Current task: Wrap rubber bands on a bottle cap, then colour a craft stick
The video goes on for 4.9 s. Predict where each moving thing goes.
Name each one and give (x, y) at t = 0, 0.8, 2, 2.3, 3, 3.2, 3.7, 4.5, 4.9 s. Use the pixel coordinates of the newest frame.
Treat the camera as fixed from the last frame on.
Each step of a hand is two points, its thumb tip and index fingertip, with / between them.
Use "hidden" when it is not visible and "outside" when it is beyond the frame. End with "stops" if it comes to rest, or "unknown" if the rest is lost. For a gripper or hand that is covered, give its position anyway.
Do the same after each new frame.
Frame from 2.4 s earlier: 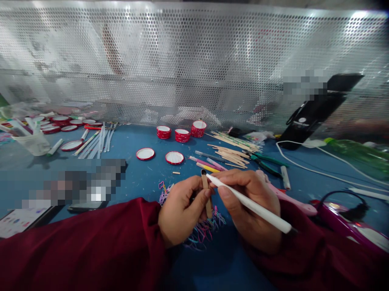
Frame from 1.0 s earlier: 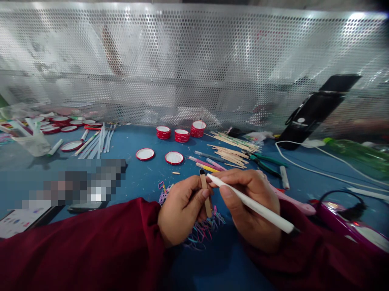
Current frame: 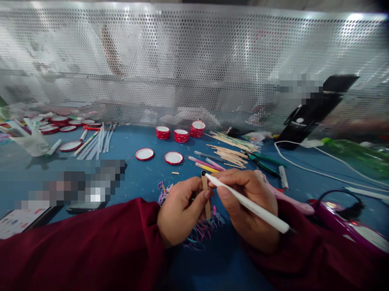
white marker pen: (249, 203) (250, 202) (249, 204) (247, 204) (249, 202) (249, 203) (250, 203) (245, 196) (250, 191)
right hand: (217, 190)/(219, 182) (218, 188)/(221, 182) (217, 191)/(219, 184) (216, 190)/(217, 182) (218, 188)/(220, 181) (218, 188)/(219, 182) (218, 189)/(219, 181) (212, 185)/(217, 176) (211, 183)/(220, 175)

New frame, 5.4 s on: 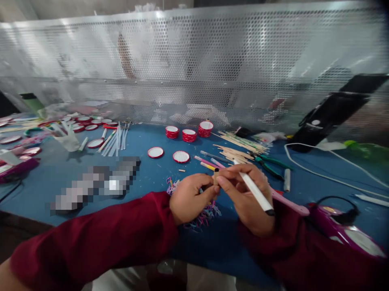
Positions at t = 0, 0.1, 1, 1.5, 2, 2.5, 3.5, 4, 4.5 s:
wooden craft stick with black tip: (215, 179) (216, 178) (209, 187) stops
white marker pen: (255, 189) (255, 187) (247, 206) (241, 210) (239, 208) stops
right hand: (216, 177)/(227, 171) (217, 175)/(228, 170) (230, 188)/(223, 173) (223, 194)/(223, 188) (222, 192)/(222, 193) stops

